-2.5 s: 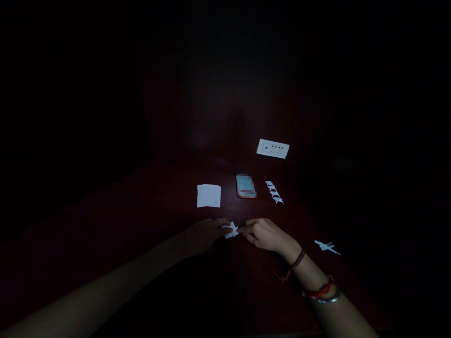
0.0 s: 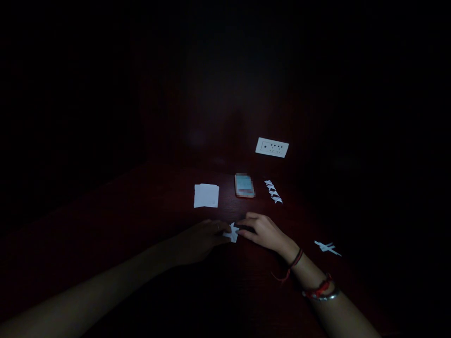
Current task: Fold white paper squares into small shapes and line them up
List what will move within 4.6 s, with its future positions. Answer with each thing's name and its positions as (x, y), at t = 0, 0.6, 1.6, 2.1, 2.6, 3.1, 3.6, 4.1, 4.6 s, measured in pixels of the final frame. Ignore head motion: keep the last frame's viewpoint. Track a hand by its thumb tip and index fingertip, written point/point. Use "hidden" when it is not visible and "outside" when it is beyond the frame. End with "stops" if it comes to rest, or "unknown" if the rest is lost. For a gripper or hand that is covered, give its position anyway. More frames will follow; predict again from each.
right hand: (241, 233)/(236, 225) (240, 237)/(236, 238) (243, 233)/(241, 234) (242, 232)/(241, 234) (243, 234)/(235, 236) (244, 237)/(239, 239) (246, 235)/(235, 235) (248, 236)/(239, 237) (247, 231)/(239, 229)

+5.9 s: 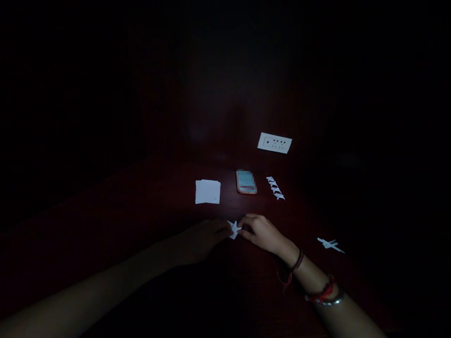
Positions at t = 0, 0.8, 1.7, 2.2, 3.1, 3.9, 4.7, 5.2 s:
small folded white paper: (234, 229) (233, 231) (232, 231) (231, 231) (233, 235) (230, 237) (233, 242) (234, 240)
left hand: (215, 242)/(237, 234) (219, 242)/(238, 235) (213, 240)/(236, 235) (211, 240)/(236, 237) (218, 232)/(237, 221) (225, 241)/(229, 230) (225, 239)/(227, 232) (226, 235)/(230, 231)
right hand: (241, 232)/(239, 230) (242, 234)/(237, 237) (244, 238)/(236, 240) (245, 237)/(236, 237) (243, 231)/(235, 226) (238, 241)/(235, 230) stops

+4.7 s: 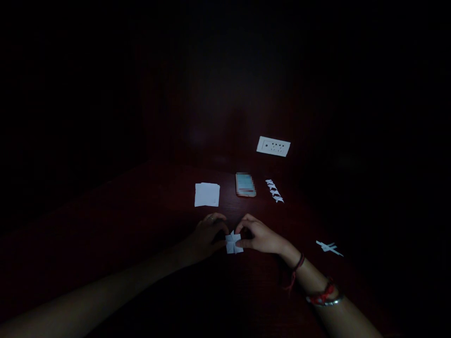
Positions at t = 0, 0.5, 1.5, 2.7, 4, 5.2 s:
small folded white paper: (233, 243) (234, 241) (232, 246) (231, 227) (232, 236) (232, 237)
left hand: (225, 240)/(227, 234) (226, 236)/(230, 233) (226, 244)/(227, 236) (221, 226)/(227, 223) (223, 235)/(230, 233) (221, 248)/(234, 245)
right hand: (238, 245)/(237, 235) (239, 245)/(237, 234) (236, 249)/(236, 237) (242, 229)/(235, 228) (239, 247)/(232, 229) (240, 245)/(234, 236)

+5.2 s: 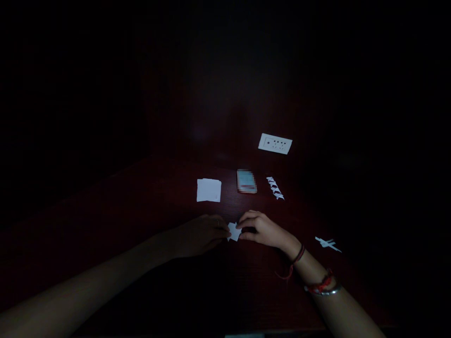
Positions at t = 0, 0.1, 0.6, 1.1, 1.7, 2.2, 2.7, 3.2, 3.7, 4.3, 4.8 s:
left hand: (223, 241)/(236, 238) (222, 241)/(235, 238) (219, 236)/(235, 236) (219, 236)/(235, 231) (219, 235)/(236, 233) (213, 236)/(232, 234) (209, 237)/(229, 236) (217, 241)/(236, 237) (214, 241)/(236, 239) stops
right hand: (241, 239)/(236, 230) (241, 241)/(235, 231) (239, 238)/(235, 235) (238, 230)/(236, 231) (235, 227)/(235, 225) (238, 241)/(231, 239) (243, 240)/(236, 232) (241, 241)/(234, 237) (239, 235)/(236, 237) stops

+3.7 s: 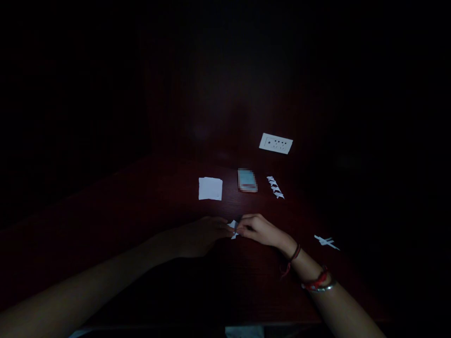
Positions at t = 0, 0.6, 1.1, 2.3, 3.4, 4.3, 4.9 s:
left hand: (216, 238)/(237, 237) (216, 237)/(240, 237) (214, 237)/(238, 238) (203, 230)/(232, 232) (214, 230)/(234, 234) (211, 228)/(232, 229) (214, 231)/(234, 228)

